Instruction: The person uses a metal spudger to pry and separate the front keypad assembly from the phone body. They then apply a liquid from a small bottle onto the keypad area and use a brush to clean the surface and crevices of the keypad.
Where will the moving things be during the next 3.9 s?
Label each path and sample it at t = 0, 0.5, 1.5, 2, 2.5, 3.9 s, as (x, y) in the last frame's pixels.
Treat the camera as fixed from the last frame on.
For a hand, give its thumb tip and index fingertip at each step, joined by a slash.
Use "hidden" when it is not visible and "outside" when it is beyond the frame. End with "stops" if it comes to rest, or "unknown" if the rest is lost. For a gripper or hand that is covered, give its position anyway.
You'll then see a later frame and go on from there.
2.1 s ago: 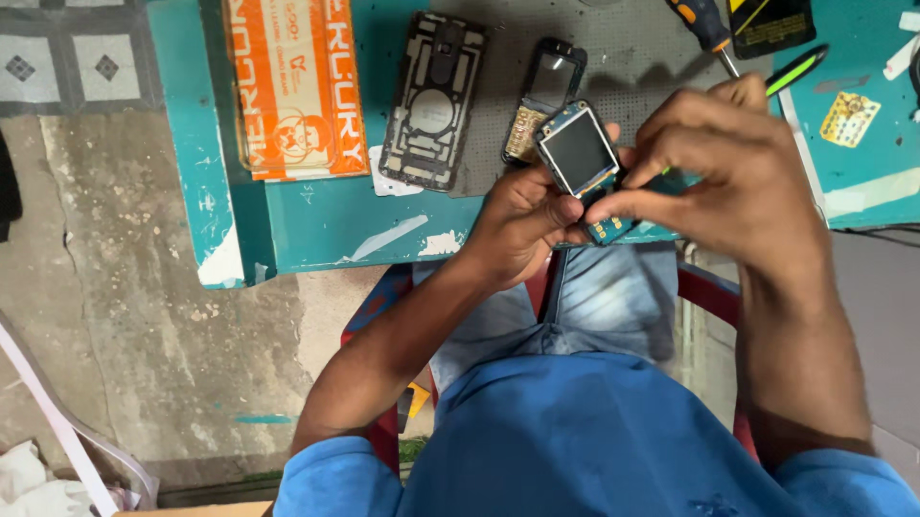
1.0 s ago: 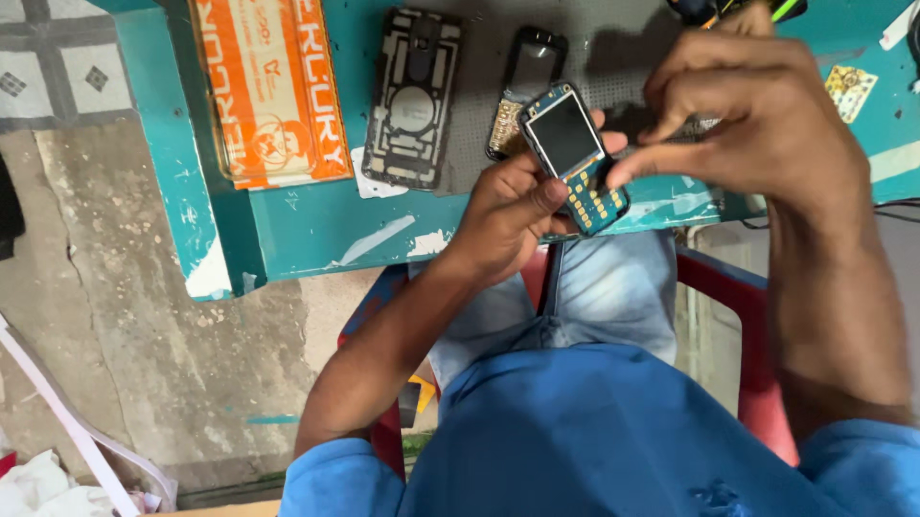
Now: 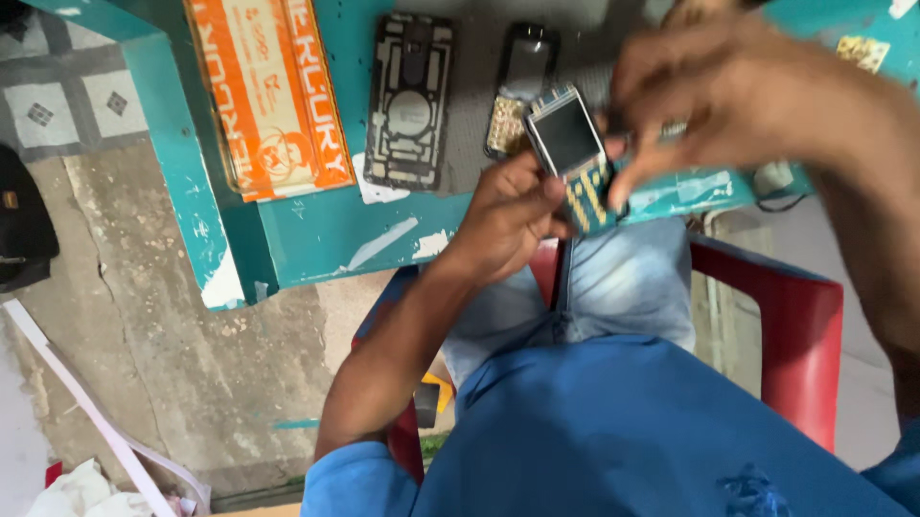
phone body with screen and exposed keypad board: (574, 158) (589, 167) (554, 149) (549, 146) (557, 150) (579, 165)
left hand: (557, 183)/(586, 151) (564, 186)/(595, 148) (546, 172)/(567, 110) (545, 168)/(559, 109) (550, 170)/(565, 113) (560, 186)/(592, 164)
right hand: (629, 210)/(639, 152) (647, 212)/(659, 165) (609, 204)/(634, 162) (590, 181)/(638, 143) (587, 177)/(631, 142) (605, 224)/(605, 179)

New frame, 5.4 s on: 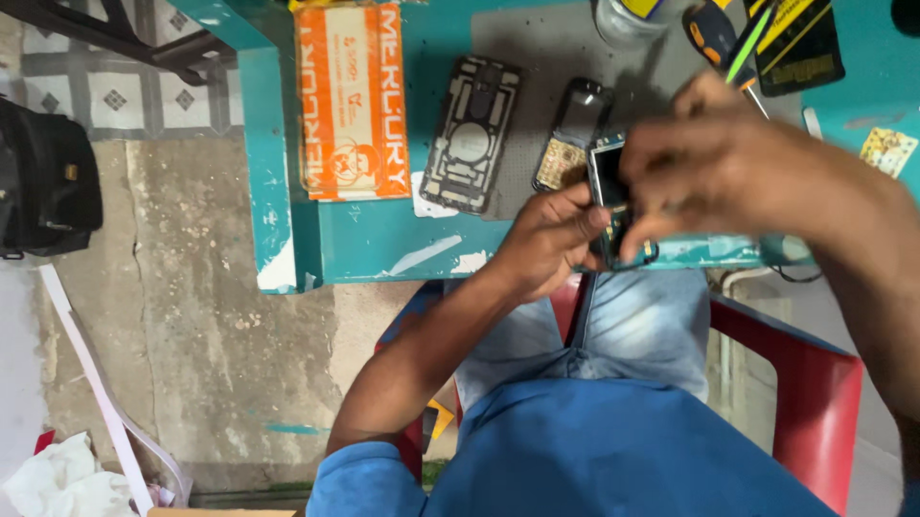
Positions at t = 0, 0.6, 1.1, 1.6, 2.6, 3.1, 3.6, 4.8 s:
green and black toothbrush: (704, 115) (705, 124) (715, 137) (754, 157) (750, 184) (737, 179) (723, 179) (720, 177)
left hand: (602, 211)/(631, 200) (602, 214)/(627, 210) (600, 210)/(624, 198) (600, 207)/(631, 166) (609, 206)/(630, 172) (606, 209)/(630, 184) stops
right hand: (643, 257)/(652, 221) (637, 258)/(651, 214) (662, 248)/(659, 209) (713, 212)/(763, 170) (664, 212)/(697, 190) (641, 211)/(674, 186) (631, 206)/(668, 179) (629, 216)/(699, 157)

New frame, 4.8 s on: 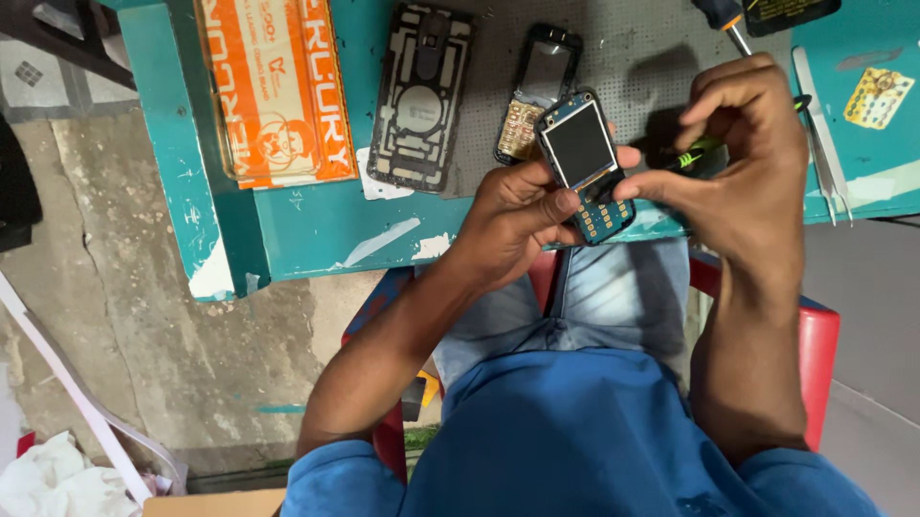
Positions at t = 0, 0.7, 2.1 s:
green and black toothbrush: (704, 148) (812, 200) (828, 201)
left hand: (569, 196)/(603, 155) (566, 196)/(594, 138) (558, 199)/(588, 143)
right hand: (600, 195)/(680, 123) (872, 144)/(774, 194) (916, 142)/(815, 200)

